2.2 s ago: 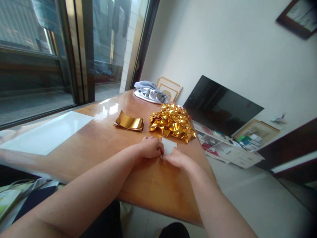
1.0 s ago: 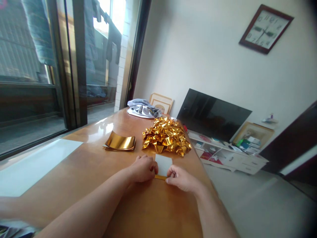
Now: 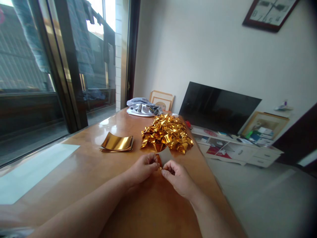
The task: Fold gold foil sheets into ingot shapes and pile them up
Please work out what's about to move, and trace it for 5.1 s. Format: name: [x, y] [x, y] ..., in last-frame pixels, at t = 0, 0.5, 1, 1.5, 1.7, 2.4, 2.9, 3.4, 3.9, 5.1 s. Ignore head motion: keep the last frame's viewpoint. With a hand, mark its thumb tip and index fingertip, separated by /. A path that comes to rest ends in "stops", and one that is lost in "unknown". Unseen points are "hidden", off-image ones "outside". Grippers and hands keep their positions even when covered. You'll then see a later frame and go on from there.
gold foil sheet with white backing: [164, 158] [164, 158] [163, 164] [163, 165] stops
left hand: [160, 166]/[158, 166] [158, 167]/[159, 166] [158, 174]/[160, 174] [155, 173]/[157, 175] [156, 172]/[156, 175] [152, 172]/[155, 172] [152, 171]/[155, 173] [153, 171]/[161, 173] [159, 176]/[165, 178] [160, 177]/[161, 178]
right hand: [163, 171]/[165, 173] [167, 168]/[169, 157] [169, 174]/[169, 178] [171, 174]/[171, 179] [171, 174]/[170, 178] [171, 174]/[171, 177] [171, 174]/[171, 177] [172, 174]/[171, 176] [176, 174]/[175, 176] [177, 177]/[173, 178]

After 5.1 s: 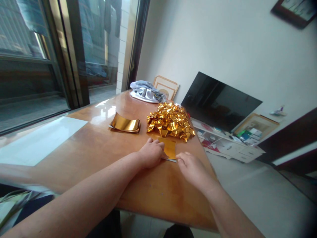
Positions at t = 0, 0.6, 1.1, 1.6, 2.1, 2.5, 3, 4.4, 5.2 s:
gold foil sheet with white backing: [167, 150] [167, 149] [166, 147] [165, 147] [163, 147] [164, 147] [167, 150] [170, 140] [170, 149]
left hand: [165, 158]/[166, 159] [160, 155]/[165, 157] [158, 154]/[161, 156] [154, 154]/[159, 157] [156, 155]/[160, 156] [157, 154]/[158, 156] [155, 155]/[159, 156] [166, 143]/[164, 143] [167, 152]/[166, 151]
right hand: [181, 160]/[176, 161] [169, 161]/[173, 163] [162, 157]/[158, 151] [159, 157]/[158, 154] [156, 159]/[157, 154] [160, 161]/[166, 160] [178, 162]/[181, 162] [167, 150]/[168, 151] [169, 158]/[174, 145]

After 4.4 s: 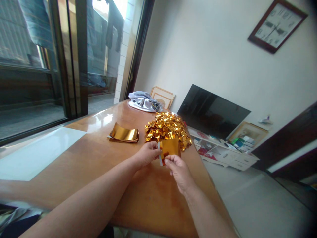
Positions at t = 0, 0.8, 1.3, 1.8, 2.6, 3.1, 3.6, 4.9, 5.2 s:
gold foil sheet with white backing: [169, 149] [169, 159] [170, 161] [171, 160] [171, 148] [175, 152] [171, 160] [169, 161] [168, 161]
left hand: [165, 153]/[163, 153] [166, 162]/[165, 160] [164, 162]/[163, 163] [162, 160]/[162, 159] [165, 151]/[165, 148] [172, 159]/[169, 156] [164, 162]/[167, 162] unknown
right hand: [166, 160]/[167, 161] [168, 168]/[173, 155] [178, 170]/[174, 169] [182, 170]/[178, 167] [183, 164]/[191, 156] [178, 166]/[175, 165] [177, 169]/[176, 168] [177, 170]/[181, 178] [177, 170]/[180, 176]

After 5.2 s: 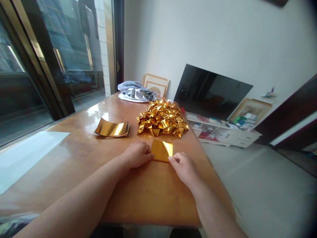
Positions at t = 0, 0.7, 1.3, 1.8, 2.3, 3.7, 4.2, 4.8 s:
left hand: [154, 155]/[146, 157] [153, 156]/[148, 156] [160, 161]/[163, 162] [161, 163]/[164, 162] [160, 162]/[165, 163] [149, 156]/[153, 160] stops
right hand: [172, 158]/[175, 164] [171, 158]/[174, 163] [171, 158]/[175, 160] [176, 159]/[177, 160] [177, 170]/[169, 163] [167, 168]/[162, 166] [162, 170]/[152, 161] [171, 169]/[162, 162]

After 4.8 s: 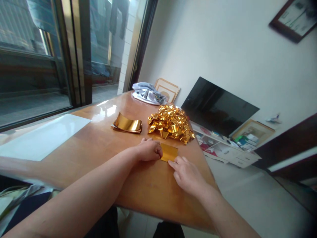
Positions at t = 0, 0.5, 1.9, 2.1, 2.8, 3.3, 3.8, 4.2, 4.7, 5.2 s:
gold foil sheet with white backing: [168, 153] [169, 153] [172, 148] [172, 152] [167, 162] [167, 164] [168, 163] [168, 163] [169, 162] [170, 161]
left hand: [158, 157]/[161, 158] [158, 155]/[160, 158] [169, 149]/[169, 147] [171, 145]/[169, 144] [164, 151]/[163, 154] [163, 156]/[162, 161] [164, 157]/[163, 160] [165, 169]/[163, 158] [167, 175]/[164, 158] [169, 169]/[164, 158]
right hand: [177, 171]/[169, 162] [187, 171]/[180, 168] [186, 148]/[181, 152] [185, 147]/[181, 147] [176, 156]/[176, 154] [179, 159]/[179, 158] [179, 168]/[181, 163] [180, 170]/[181, 165] [178, 175]/[178, 169] [178, 176]/[178, 165]

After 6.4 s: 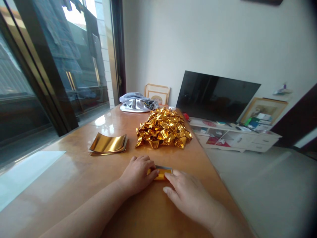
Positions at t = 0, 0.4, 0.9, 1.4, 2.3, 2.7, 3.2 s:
left hand: [158, 171]/[154, 173] [153, 169]/[153, 170] [155, 168]/[153, 172] [153, 171]/[153, 170] [154, 174]/[151, 180] [152, 175]/[150, 182] [150, 175]/[147, 182]
right hand: [167, 188]/[167, 183] [167, 190]/[167, 176] [166, 190]/[167, 177] [166, 188]/[169, 179] [167, 188]/[168, 176] [166, 188]/[168, 173] [167, 188]/[168, 172]

